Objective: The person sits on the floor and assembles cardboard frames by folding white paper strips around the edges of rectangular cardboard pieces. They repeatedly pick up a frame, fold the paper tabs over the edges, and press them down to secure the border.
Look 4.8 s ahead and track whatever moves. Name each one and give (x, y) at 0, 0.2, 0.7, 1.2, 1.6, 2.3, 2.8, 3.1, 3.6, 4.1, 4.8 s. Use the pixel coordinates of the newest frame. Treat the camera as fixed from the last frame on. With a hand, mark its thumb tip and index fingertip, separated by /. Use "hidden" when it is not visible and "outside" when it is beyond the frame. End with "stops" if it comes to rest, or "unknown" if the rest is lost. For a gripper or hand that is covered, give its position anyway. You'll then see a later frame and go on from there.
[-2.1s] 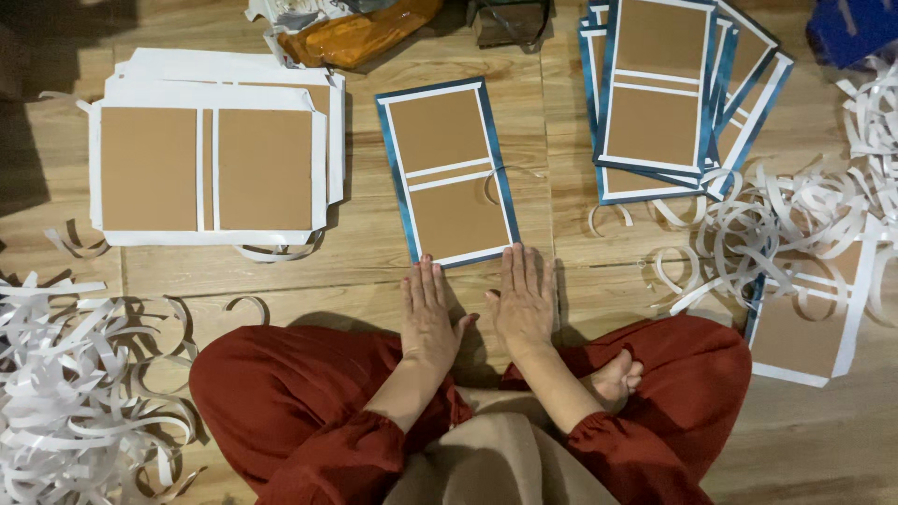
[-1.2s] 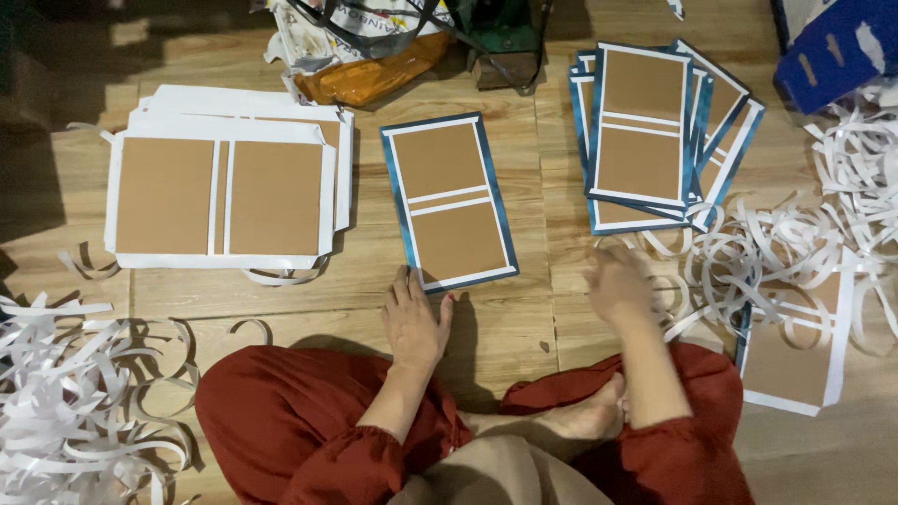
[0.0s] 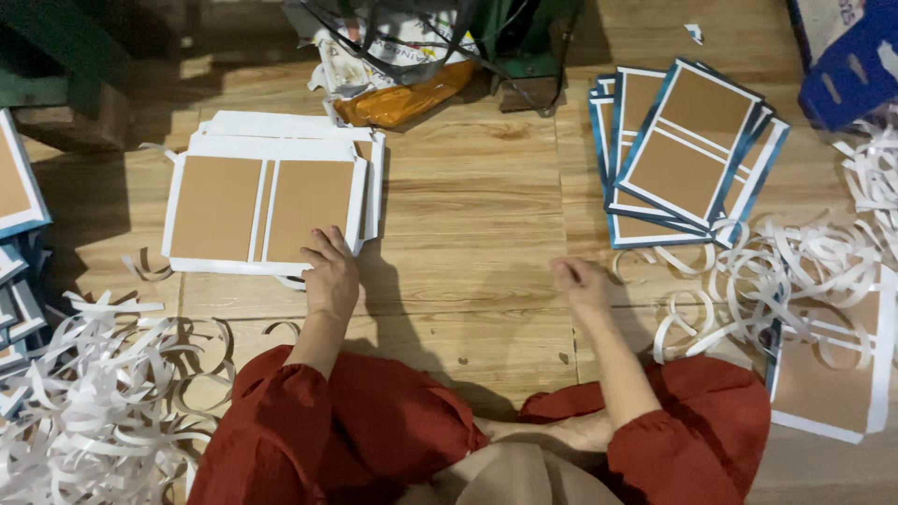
cardboard cover with white paper flaps: (264, 210) (286, 215) (475, 237) (499, 238) (497, 239) (502, 240) (504, 241) (505, 243) (488, 243) stops
left hand: (337, 263)/(333, 231) (360, 259)/(358, 227) (481, 297)/(481, 259) (414, 290)/(430, 274) (418, 286)/(428, 273) (421, 282)/(428, 273) (426, 297)/(427, 270) (463, 311)/(466, 269) (484, 309)/(476, 266) (481, 307)/(475, 270) (470, 287)/(477, 269)
right hand: (559, 263)/(557, 261) (517, 269)/(508, 268) (582, 250)/(579, 246) (446, 313)/(445, 309) (450, 312)/(450, 318) (448, 310)/(450, 312) (835, 283)/(840, 281) (696, 283)/(693, 291) (571, 273)/(592, 272) (519, 308)/(524, 277) (502, 306)/(505, 273)

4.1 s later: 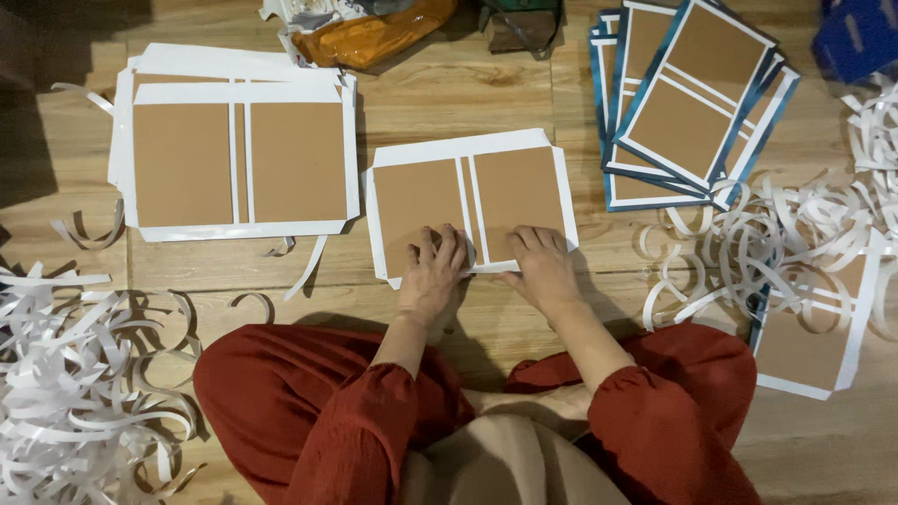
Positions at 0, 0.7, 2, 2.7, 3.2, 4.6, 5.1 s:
cardboard cover with white paper flaps: (471, 208) (470, 205) (466, 196) (467, 201) (463, 201) (480, 233) (481, 222)
left hand: (463, 273)/(457, 234) (451, 252)/(460, 232) (459, 287)/(412, 244) (486, 297)/(448, 253) (425, 287)/(368, 261) (476, 357)/(464, 316) (409, 269)/(418, 231)
right hand: (504, 274)/(509, 241) (486, 272)/(489, 237) (492, 280)/(529, 236) (466, 305)/(456, 256) (504, 274)/(544, 241) (534, 223)/(529, 216) (475, 218)/(468, 210)

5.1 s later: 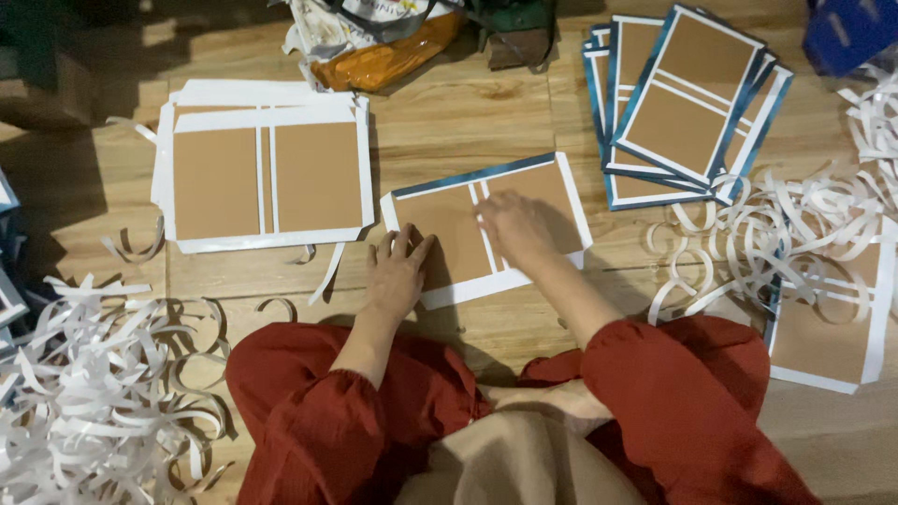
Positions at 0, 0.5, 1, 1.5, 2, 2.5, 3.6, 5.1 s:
right hand: (481, 223)/(475, 216) (432, 296)/(437, 302) (432, 296)/(437, 299) (556, 229)/(561, 223) (431, 296)/(431, 297) (436, 295)/(435, 288) (446, 294)/(446, 285) (433, 295)/(436, 295)

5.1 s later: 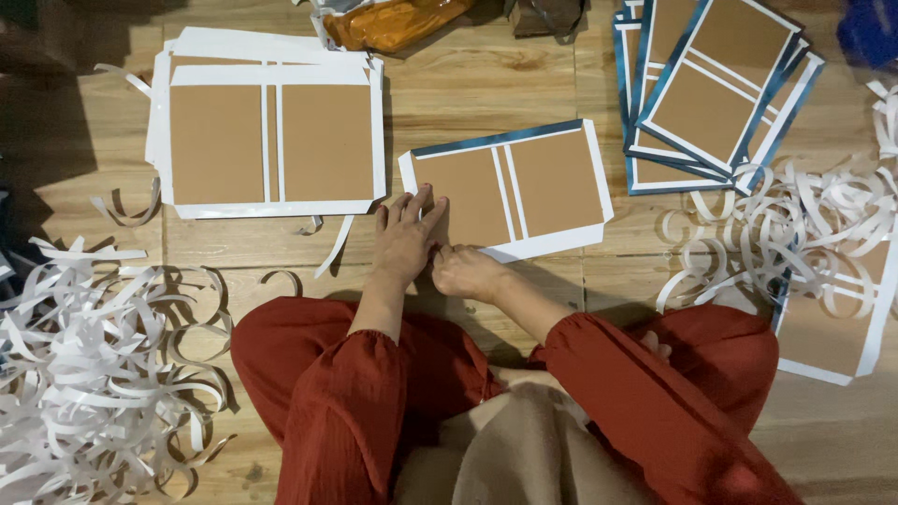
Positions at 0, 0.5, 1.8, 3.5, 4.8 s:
cardboard cover with white paper flaps: (508, 194) (508, 193) (507, 193) (493, 182) (492, 192)
left hand: (433, 245)/(443, 204) (433, 247)/(443, 206) (435, 246)/(444, 207) (462, 241)/(475, 216) (476, 254)/(475, 222)
right hand: (443, 271)/(447, 272) (555, 211)/(561, 209) (550, 240)/(552, 238) (605, 235)/(610, 204) (523, 242)/(527, 226)

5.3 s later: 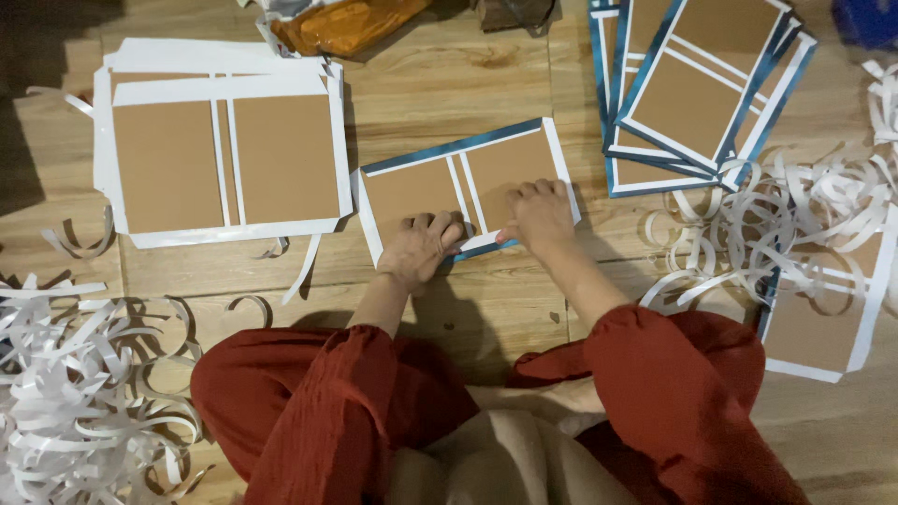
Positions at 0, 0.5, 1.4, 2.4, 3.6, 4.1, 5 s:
cardboard cover with white paper flaps: (467, 194) (464, 193) (468, 196) (468, 192) (495, 218) (458, 154) (459, 158)
left hand: (451, 253)/(447, 233) (447, 247)/(445, 232) (493, 306)/(449, 259) (433, 318)/(399, 275) (442, 250)/(427, 246) (403, 251)/(426, 220) (405, 262)/(427, 225)
right hand: (497, 235)/(511, 212) (499, 271)/(514, 214) (511, 273)/(544, 223) (473, 303)/(483, 246) (559, 197)/(574, 183) (439, 265)/(436, 261) (437, 263)/(438, 264)

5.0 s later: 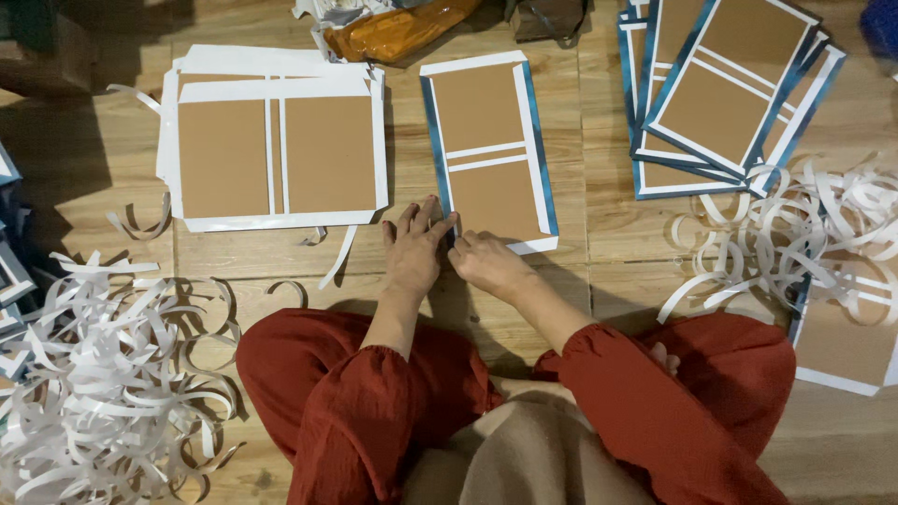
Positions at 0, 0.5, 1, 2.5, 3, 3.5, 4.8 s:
cardboard cover with white paper flaps: (487, 157) (489, 157) (488, 156) (472, 169) stops
left hand: (431, 254)/(454, 220) (431, 248)/(455, 220) (430, 253)/(456, 221) (485, 297)/(454, 234) (485, 275)/(475, 229) (485, 270)/(475, 229) (520, 294)/(500, 241)
right hand: (462, 257)/(463, 259) (471, 259)/(476, 254) (461, 256)/(462, 254) (531, 222)/(549, 220) (517, 289)/(526, 235) (519, 259)/(521, 228) (509, 287)/(542, 237)

